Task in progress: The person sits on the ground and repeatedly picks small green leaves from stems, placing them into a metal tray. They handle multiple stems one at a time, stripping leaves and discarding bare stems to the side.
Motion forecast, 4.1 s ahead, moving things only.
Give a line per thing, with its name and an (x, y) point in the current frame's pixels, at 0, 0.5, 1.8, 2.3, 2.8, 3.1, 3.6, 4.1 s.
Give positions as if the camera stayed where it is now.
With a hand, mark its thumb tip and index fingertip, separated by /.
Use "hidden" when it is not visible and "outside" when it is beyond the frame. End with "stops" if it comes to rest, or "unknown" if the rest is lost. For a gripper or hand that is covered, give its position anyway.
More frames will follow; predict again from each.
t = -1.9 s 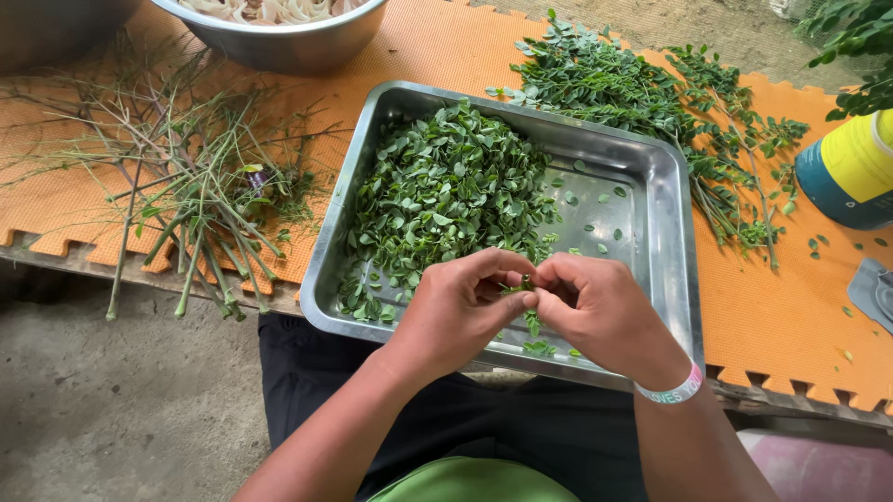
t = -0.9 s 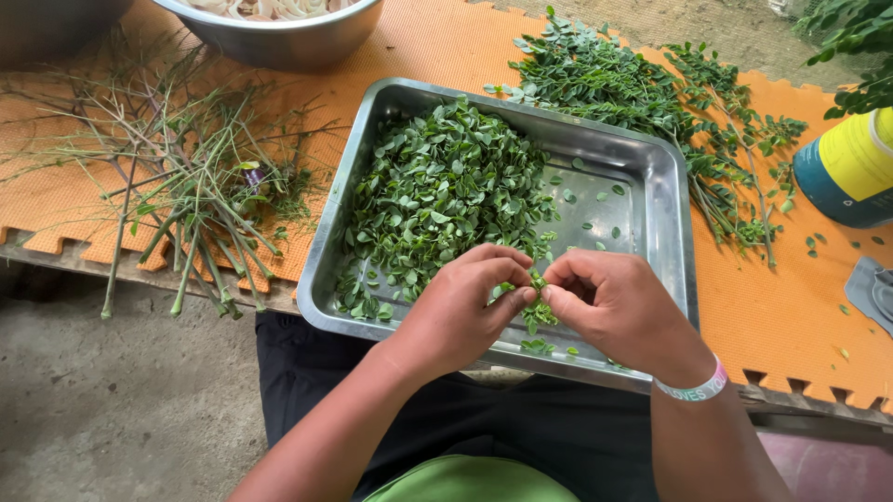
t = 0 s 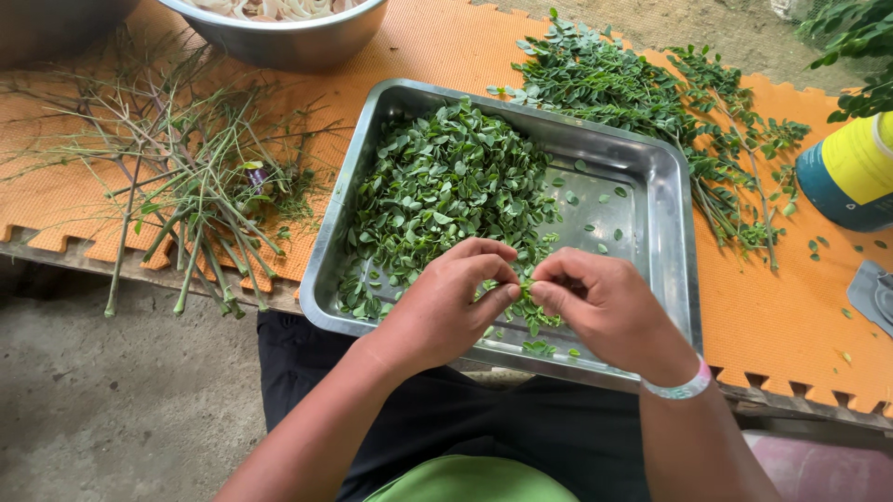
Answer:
small light-green leafy sprig: (527, 294) (529, 295) (528, 294) (506, 292) (503, 280) (489, 281) (465, 283) (441, 285)
left hand: (519, 292)/(510, 288) (523, 296)/(516, 285) (513, 304)/(510, 294) (496, 293)/(492, 289) (478, 287)/(474, 284) (496, 323)/(477, 300) (482, 303)/(476, 302) (434, 285)/(432, 284)
right hand: (535, 288)/(533, 290) (540, 290)/(538, 292) (547, 291)/(540, 289) (518, 287)/(517, 283) (519, 261)/(521, 267) (531, 243)/(550, 254) (510, 243)/(528, 247) (443, 233)/(439, 224)

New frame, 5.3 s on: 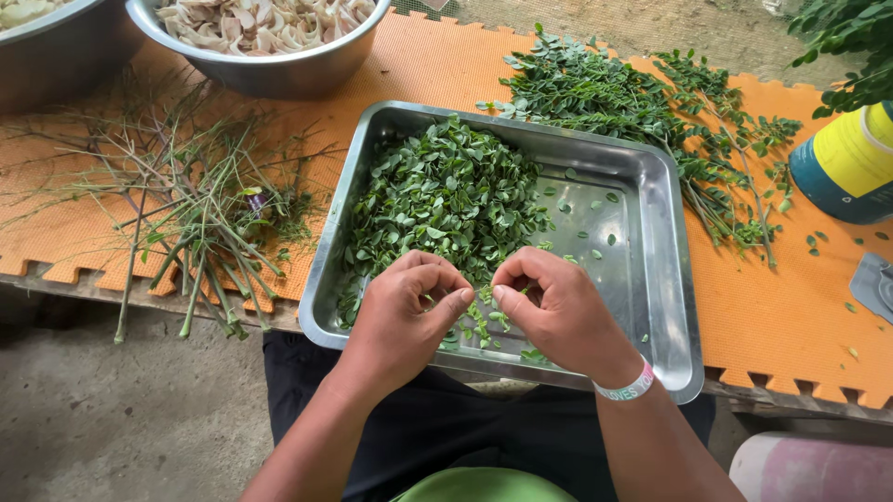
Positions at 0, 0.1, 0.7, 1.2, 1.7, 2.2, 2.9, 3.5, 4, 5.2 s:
small light-green leafy sprig: (483, 300) (481, 301) (440, 291) (458, 291) (473, 290) (493, 293) (505, 291) hidden hidden (467, 292)
left hand: (469, 295)/(463, 296) (466, 294)/(462, 297) (430, 285)/(427, 282) (360, 249)/(352, 220) (463, 293)/(458, 267) (491, 298)/(488, 285) (496, 302)/(491, 279) (419, 260)/(413, 251) (407, 275)/(403, 254) (455, 296)/(452, 290)
right hand: (498, 292)/(501, 292) (497, 294)/(498, 292) (494, 303)/(489, 293) (491, 286)/(494, 282) (488, 295)/(489, 285) (499, 291)/(506, 287) (514, 289)/(519, 289) (493, 296)/(488, 288) (456, 314)/(458, 307) (481, 293)/(478, 287)

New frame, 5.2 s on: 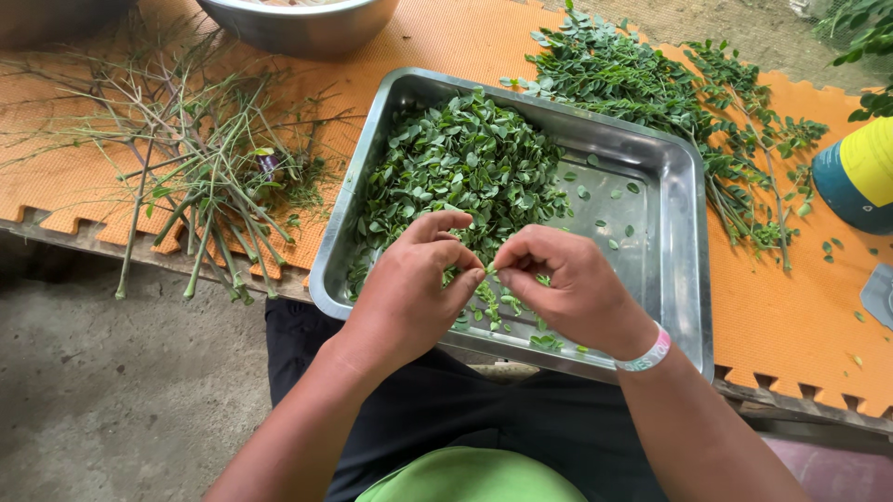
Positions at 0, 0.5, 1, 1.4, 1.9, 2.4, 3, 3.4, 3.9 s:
small light-green leafy sprig: (490, 273) (488, 273) (484, 271) (518, 274) (553, 278) (583, 282) (568, 268) (525, 256) (503, 250)
left hand: (477, 276)/(475, 270) (478, 279)/(474, 268) (479, 277)/(475, 267) (463, 301)/(456, 293) (474, 294)/(472, 284) (562, 306)/(560, 290) (562, 262)/(552, 258) (527, 252)/(519, 246) (492, 245)/(482, 242)
right hand: (504, 275)/(502, 269) (494, 272)/(496, 265) (493, 268)/(492, 267) (445, 219)/(463, 226) (580, 262)/(583, 247) (610, 276)/(608, 265) (582, 275)/(581, 260) (531, 265)/(531, 255) (525, 246)/(525, 237)

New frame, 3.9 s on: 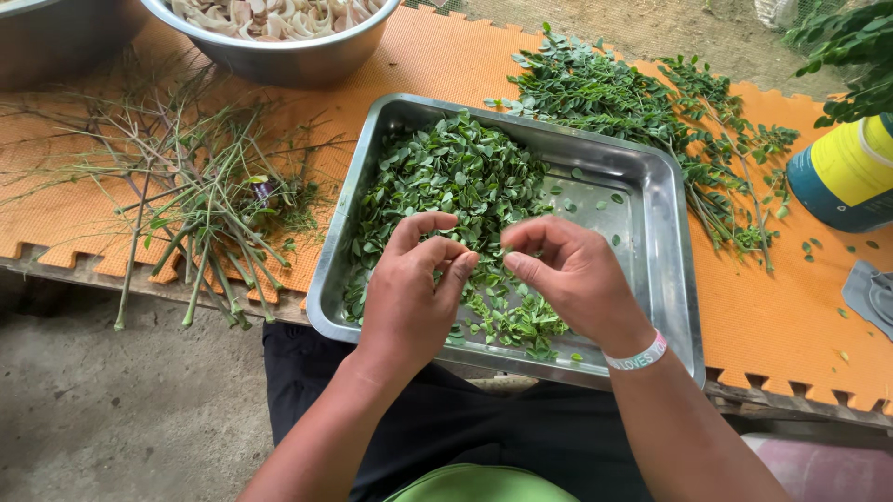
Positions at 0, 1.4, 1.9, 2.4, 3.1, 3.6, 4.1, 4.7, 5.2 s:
small light-green leafy sprig: (486, 262) hidden hidden (566, 291) (553, 279) (534, 272) (524, 280) (522, 271) (527, 244)
left hand: (474, 258)/(465, 255) (462, 356)/(460, 342) (556, 467)/(576, 448) (574, 417)/(600, 390) (553, 287)/(548, 259) (522, 274)/(524, 265) (514, 278)/(518, 271) (513, 277)/(516, 271) (492, 271)/(487, 242)
right hand: (507, 257)/(507, 248) (428, 211)/(432, 202) (586, 283)/(582, 274) (579, 285)/(563, 278) (564, 285)/(569, 276) (533, 289)/(526, 262) (535, 287)/(534, 283) (528, 277)/(529, 272) (533, 244)/(539, 243)

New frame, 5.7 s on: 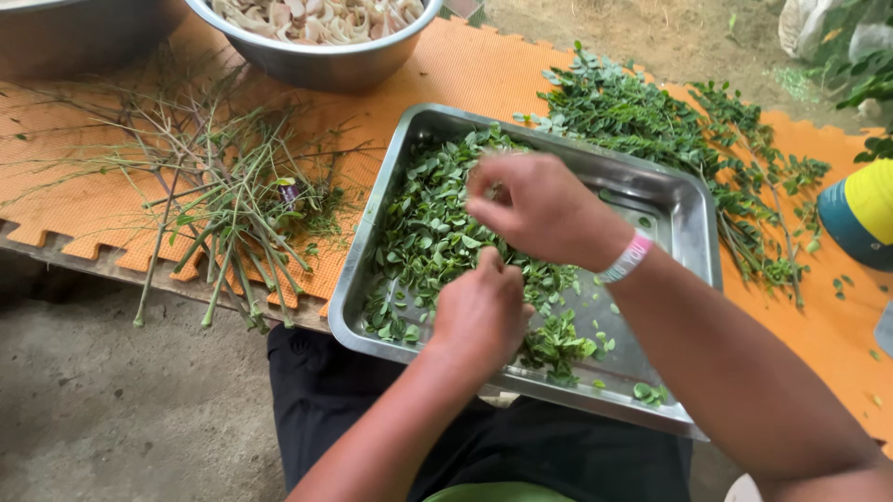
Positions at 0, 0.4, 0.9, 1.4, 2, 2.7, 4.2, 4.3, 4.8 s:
small light-green leafy sprig: (551, 271) (551, 279) (551, 288) (563, 285) (579, 276) (564, 277) (582, 310) stops
left hand: (526, 311)/(506, 292) (530, 299)/(525, 294) (563, 303)/(551, 280) (554, 299)/(547, 291) (559, 306)/(544, 258) (563, 281)/(558, 273) (563, 337)/(565, 329) (563, 332)/(562, 329) (569, 323)/(566, 292)
right hand: (471, 205)/(482, 201) (552, 273)/(548, 267) (562, 288)/(562, 287) (571, 283)/(576, 287) (585, 273)/(586, 282) (567, 267)/(569, 277) (602, 340)/(597, 323) (600, 345)/(596, 327) (599, 331)/(598, 324)

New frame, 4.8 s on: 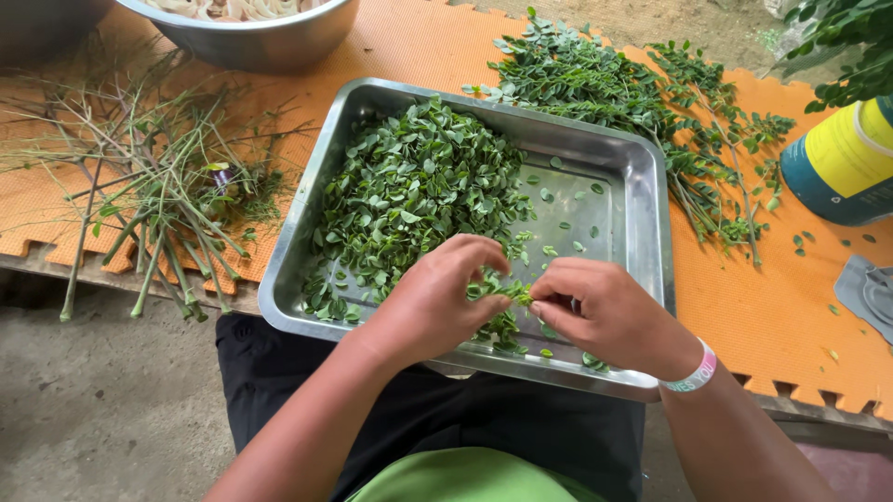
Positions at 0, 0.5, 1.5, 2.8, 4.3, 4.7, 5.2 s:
small light-green leafy sprig: (519, 294) (515, 293) (496, 276) (477, 293) (483, 294) (492, 281) (496, 274)
left hand: (503, 302)/(502, 270) (507, 301)/(511, 289) (490, 283)/(485, 279) (487, 305)/(478, 291) (483, 299)/(478, 293) (474, 296)/(471, 262) (478, 285)/(474, 273)
right hand: (537, 310)/(536, 302) (527, 305)/(527, 295) (507, 281)/(501, 272) (490, 293)/(491, 297) (493, 293)/(493, 290) (500, 285)/(501, 286) (507, 272)/(506, 277)

